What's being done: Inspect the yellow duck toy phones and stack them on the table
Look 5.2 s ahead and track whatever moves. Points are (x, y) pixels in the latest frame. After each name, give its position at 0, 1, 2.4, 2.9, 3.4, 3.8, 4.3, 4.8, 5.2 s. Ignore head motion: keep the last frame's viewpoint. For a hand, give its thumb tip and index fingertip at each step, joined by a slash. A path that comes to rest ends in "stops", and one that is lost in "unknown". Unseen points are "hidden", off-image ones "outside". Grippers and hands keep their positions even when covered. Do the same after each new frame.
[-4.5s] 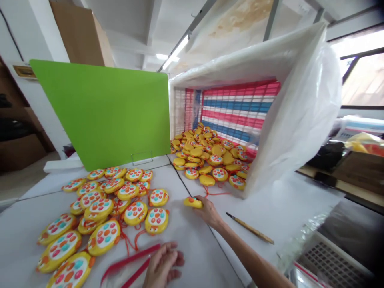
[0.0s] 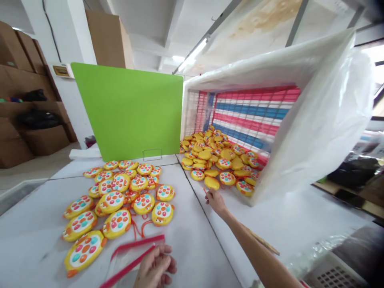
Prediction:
yellow duck toy phone: (212, 183) (185, 266) (126, 171) stops
yellow duck toy phone: (197, 174) (197, 174) (197, 174) (195, 172) (196, 192) (181, 242) outside outside outside
left hand: (173, 253)/(171, 250) (183, 258)/(181, 252) (157, 224)/(157, 221) unknown
right hand: (207, 192)/(208, 196) (199, 263)/(191, 252) (200, 220)/(198, 217) (195, 179)/(196, 171) (201, 193)/(198, 193) (190, 243)/(188, 223) (192, 281)/(185, 252) (190, 276)/(182, 264) (187, 278)/(181, 270)

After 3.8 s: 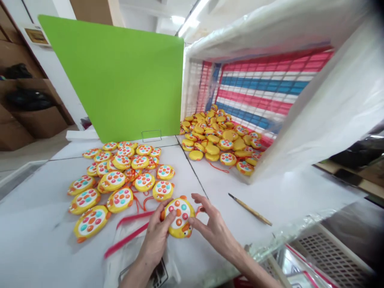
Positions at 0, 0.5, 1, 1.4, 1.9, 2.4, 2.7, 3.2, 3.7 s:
yellow duck toy phone: (179, 218) (186, 253) (182, 260) (183, 272) (178, 264) (181, 247) (177, 243) (175, 244) (180, 246)
left hand: (177, 208)/(173, 197) (181, 237)/(181, 221) (180, 258)/(182, 230) (186, 279)/(181, 237) (175, 244)/(170, 236) (176, 244)/(175, 234) (180, 257)/(174, 227) (170, 246)/(172, 229) (182, 261)/(178, 231)
right hand: (189, 218)/(188, 200) (190, 248)/(184, 225) (188, 246)/(181, 234) (186, 247)/(180, 240) (186, 240)/(180, 225) (186, 240)/(183, 227) (188, 243)/(184, 227) (184, 247)/(180, 230) (183, 239)/(180, 231)

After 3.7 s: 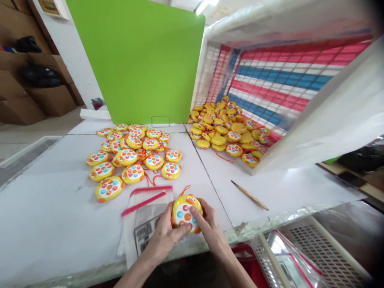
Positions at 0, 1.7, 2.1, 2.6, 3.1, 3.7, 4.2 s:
yellow duck toy phone: (187, 214) (137, 132) stops
yellow duck toy phone: (203, 144) (196, 166) (183, 188) (184, 200) (183, 205) (163, 156) (155, 143)
left hand: (190, 222)/(186, 201) (178, 184)/(178, 186) (189, 191)/(181, 182) (183, 200)/(177, 187) (181, 203)/(177, 191) (171, 162)/(164, 154) (162, 142)/(157, 139)
right hand: (191, 207)/(188, 202) (202, 159)/(198, 161) (194, 188)/(189, 185) (197, 201)/(190, 199) (193, 201)/(189, 202) (200, 192)/(197, 193) (210, 167)/(208, 166)

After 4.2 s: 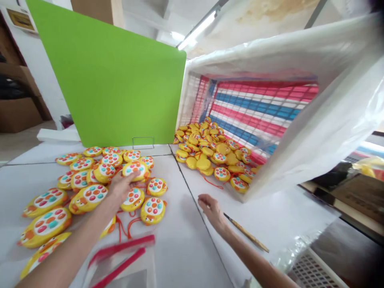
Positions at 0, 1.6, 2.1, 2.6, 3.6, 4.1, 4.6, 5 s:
yellow duck toy phone: (134, 170) (145, 238) (131, 149) stops
yellow duck toy phone: (207, 170) (207, 170) (205, 170) (185, 183) (165, 272) (156, 278) (154, 282) (153, 282)
wooden-handled craft knife: (247, 233) (247, 233) (247, 233) (240, 243) outside outside outside outside
left hand: (141, 174)/(135, 170) (145, 253)/(142, 241) (138, 228)/(134, 224) unknown
right hand: (200, 201)/(197, 198) (185, 260)/(179, 252) (206, 175)/(208, 164) (196, 187)/(192, 180) (203, 287)/(191, 287) outside outside outside

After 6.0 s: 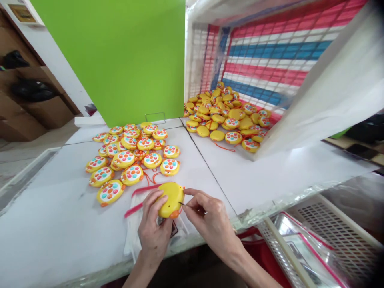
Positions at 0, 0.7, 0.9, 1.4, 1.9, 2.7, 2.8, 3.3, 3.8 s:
yellow duck toy phone: (170, 199) (171, 198) (171, 201) (172, 203) (169, 197) (176, 213) stops
wooden-handled craft knife: (192, 209) (191, 210) (192, 208) (195, 202) (248, 181) stops
left hand: (169, 207)/(167, 197) (170, 207)/(167, 197) (169, 208)/(167, 198) (170, 211)/(169, 201) (165, 196)/(164, 197) (171, 205)/(171, 198) (172, 207)/(172, 199) (165, 203)/(169, 197) (172, 213)/(166, 197)
right hand: (189, 206)/(191, 217) (187, 206)/(190, 218) (187, 205)/(190, 216) (192, 198)/(190, 204) (217, 181)/(215, 182) (181, 211)/(176, 201) (182, 212)/(178, 202) (177, 209)/(174, 199) (178, 209)/(174, 202)

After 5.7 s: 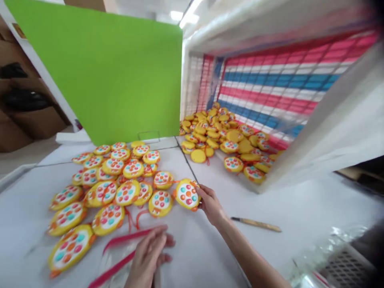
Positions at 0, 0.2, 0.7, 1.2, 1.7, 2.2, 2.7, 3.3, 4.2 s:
yellow duck toy phone: (187, 194) (172, 218) (171, 224) (172, 230) (142, 181) (138, 170) stops
yellow duck toy phone: (199, 156) (199, 156) (199, 156) (199, 156) (199, 156) (202, 156) (201, 152) (191, 193) (187, 197)
left hand: (166, 236)/(164, 228) (172, 228)/(161, 214) (167, 224)/(161, 218) (172, 232)/(163, 218) (142, 189)/(142, 187) (202, 170)/(203, 159) (199, 159)/(200, 153) (182, 187)/(178, 184) (187, 200)/(184, 185)
right hand: (196, 186)/(190, 188) (180, 205)/(174, 204) (180, 224)/(172, 209) (177, 221)/(172, 219) (184, 204)/(178, 205) (184, 200)/(179, 202) (183, 194)/(180, 199) (200, 186)/(192, 185) (195, 197)/(186, 194)

